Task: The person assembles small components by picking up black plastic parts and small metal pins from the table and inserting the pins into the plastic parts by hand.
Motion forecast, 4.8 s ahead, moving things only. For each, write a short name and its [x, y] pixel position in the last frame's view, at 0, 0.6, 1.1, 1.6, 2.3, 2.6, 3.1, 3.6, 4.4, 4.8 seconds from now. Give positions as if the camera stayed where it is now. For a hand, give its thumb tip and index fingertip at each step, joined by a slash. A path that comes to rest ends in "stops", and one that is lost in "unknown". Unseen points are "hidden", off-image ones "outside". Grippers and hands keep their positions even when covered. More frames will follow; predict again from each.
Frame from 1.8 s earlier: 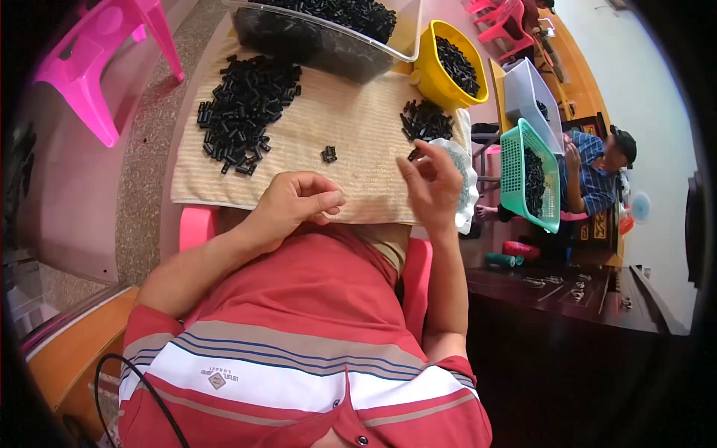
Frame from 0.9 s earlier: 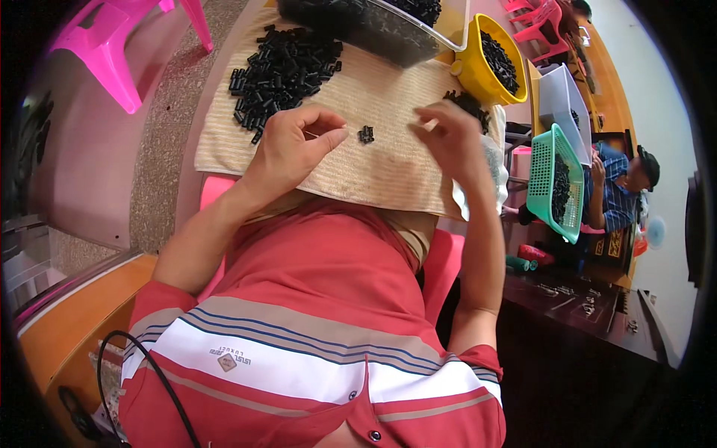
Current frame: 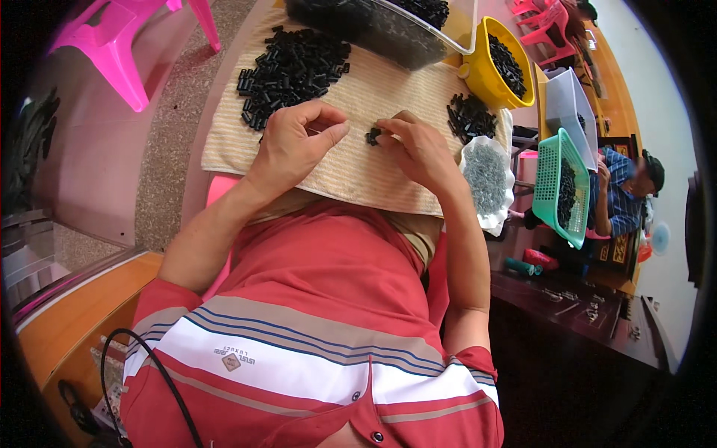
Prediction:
left hand: [343, 127]/[341, 121] [344, 129]/[341, 123] [292, 74]/[293, 70] [283, 70]/[284, 65] [297, 79]/[298, 73] [299, 80]/[300, 75] [306, 84]/[305, 79] [307, 84]/[306, 79] [343, 120]/[348, 122] [348, 126]/[354, 122]
right hand: [389, 140]/[383, 127] [385, 140]/[385, 133] [350, 149]/[347, 138] [313, 136]/[303, 120] [312, 135]/[312, 124] [317, 133]/[315, 121] [325, 128]/[327, 120] [317, 131]/[319, 121] [352, 133]/[356, 123] [360, 143]/[360, 131]

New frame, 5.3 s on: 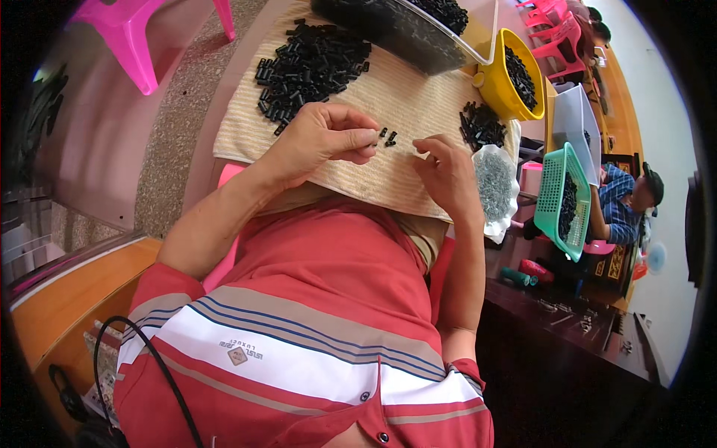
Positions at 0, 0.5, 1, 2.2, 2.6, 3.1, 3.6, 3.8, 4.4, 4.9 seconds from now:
black plastic tube: hidden hidden hidden hidden hidden [389, 139] [395, 134] [396, 134] [391, 155] [386, 158]
left hand: [372, 135]/[378, 130] [374, 145]/[377, 138] [383, 176]/[386, 157] [373, 149]/[372, 141] [369, 136]/[366, 130] [369, 136]/[365, 128] [368, 132]/[362, 124] [369, 137]/[364, 130] [380, 161]/[377, 149] [381, 164]/[377, 151]
right hand: [417, 160]/[419, 147] [419, 166]/[411, 154] [392, 176]/[396, 169] [396, 157]/[395, 144] [389, 142]/[385, 133] [388, 144]/[390, 138] [396, 144]/[394, 130] [403, 143]/[400, 132] [399, 155]/[391, 151] [393, 158]/[388, 157]

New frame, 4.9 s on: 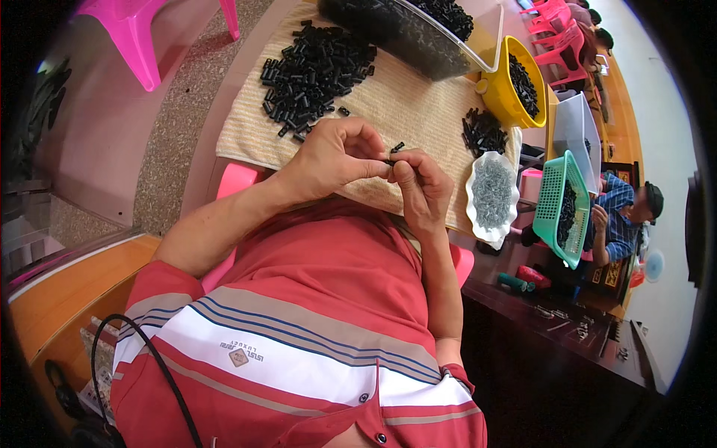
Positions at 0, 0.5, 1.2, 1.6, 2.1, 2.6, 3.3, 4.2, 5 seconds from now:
black plastic tube: [389, 162] [383, 171] [391, 164] [392, 168] [389, 189] [432, 170] [425, 172] [472, 166] hidden
left hand: [384, 167]/[380, 155] [381, 173]/[375, 164] [383, 169]/[375, 161] [386, 173]/[377, 160] [384, 182]/[377, 172] [426, 284]/[441, 263] [498, 379]/[512, 367] [421, 180]/[459, 181] [363, 135]/[372, 125]
right hand: [395, 163]/[390, 161] [391, 167]/[391, 169] [386, 178]/[397, 159] [379, 174]/[395, 158] [379, 182]/[391, 172] [418, 174]/[439, 163] [413, 178]/[430, 161] [460, 169]/[480, 158] [546, 102]/[557, 97]

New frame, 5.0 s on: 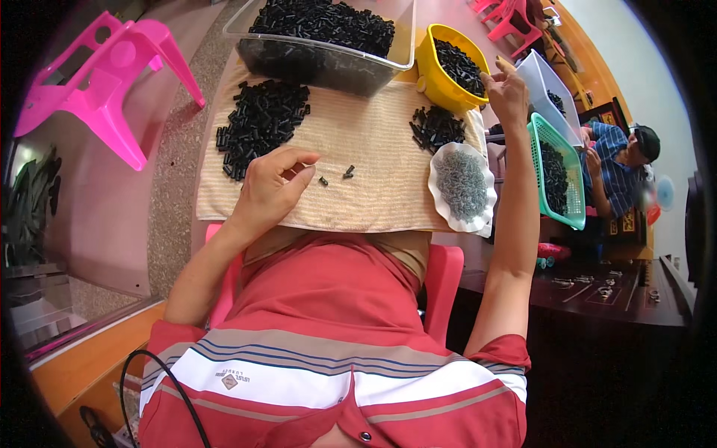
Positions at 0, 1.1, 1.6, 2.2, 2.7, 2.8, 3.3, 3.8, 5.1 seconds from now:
short black plastic insert: hidden hidden hidden [293, 157] [301, 163] [303, 164] [312, 171] [315, 172] hidden
left hand: [308, 171]/[314, 159] [304, 165]/[306, 153] [295, 161]/[296, 153] [289, 161]/[290, 147] [287, 165]/[293, 159] [292, 166]/[299, 157] [308, 176]/[311, 164] [315, 180]/[314, 170] [341, 206]/[343, 197]
right hand: [485, 72]/[495, 63] [334, 187]/[327, 172] [347, 182]/[345, 175] [328, 159]/[330, 153] [413, 200]/[417, 195] [433, 200]/[437, 195] [451, 194]/[454, 182] [449, 192]/[450, 189] [456, 192]/[459, 187]

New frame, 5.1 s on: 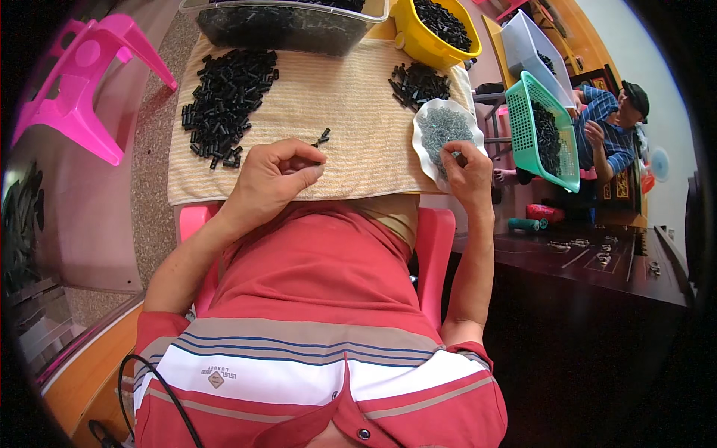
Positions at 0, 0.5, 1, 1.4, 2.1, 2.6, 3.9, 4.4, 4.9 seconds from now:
small metal pin: hidden [451, 151] [446, 152] [445, 150] [447, 150] [448, 149] [450, 155] [453, 157] [435, 153]
left hand: [319, 174]/[321, 164] [417, 149]/[413, 150] [443, 150]/[439, 147] [444, 150]/[440, 146] [442, 151]/[440, 146] [445, 151]/[442, 147] [446, 145]/[443, 142] [445, 150]/[443, 148] [432, 153]/[431, 151]

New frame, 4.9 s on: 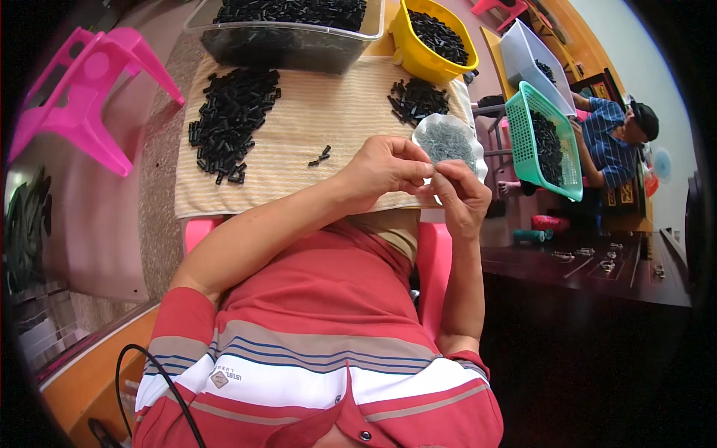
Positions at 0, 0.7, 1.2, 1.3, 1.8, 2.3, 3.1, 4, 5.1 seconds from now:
short black plastic insert: hidden hidden [371, 197] [370, 201] [360, 216] [334, 192] [314, 164] [321, 176] [334, 181]
black plastic tube: [326, 150] [326, 150] [326, 150] [326, 150] [326, 150] [326, 150] [338, 147] [329, 177] [337, 180]
small metal pin: [432, 168] [396, 184] [376, 197] [374, 201] hidden hidden hidden hidden hidden
left hand: [430, 169]/[429, 166] [383, 184]/[387, 179] [368, 202]/[371, 196] [366, 208]/[369, 201] [356, 222]/[358, 213] [331, 199]/[331, 191] [311, 172]/[312, 164] [319, 182]/[317, 172] [329, 190]/[322, 179]
right hand: [436, 178]/[436, 171] [408, 182]/[405, 179] [378, 199]/[381, 196] [375, 204]/[379, 200] [363, 214]/[365, 210] [357, 193]/[347, 179] [347, 152]/[342, 141] [335, 179]/[330, 174] [345, 182]/[343, 177]

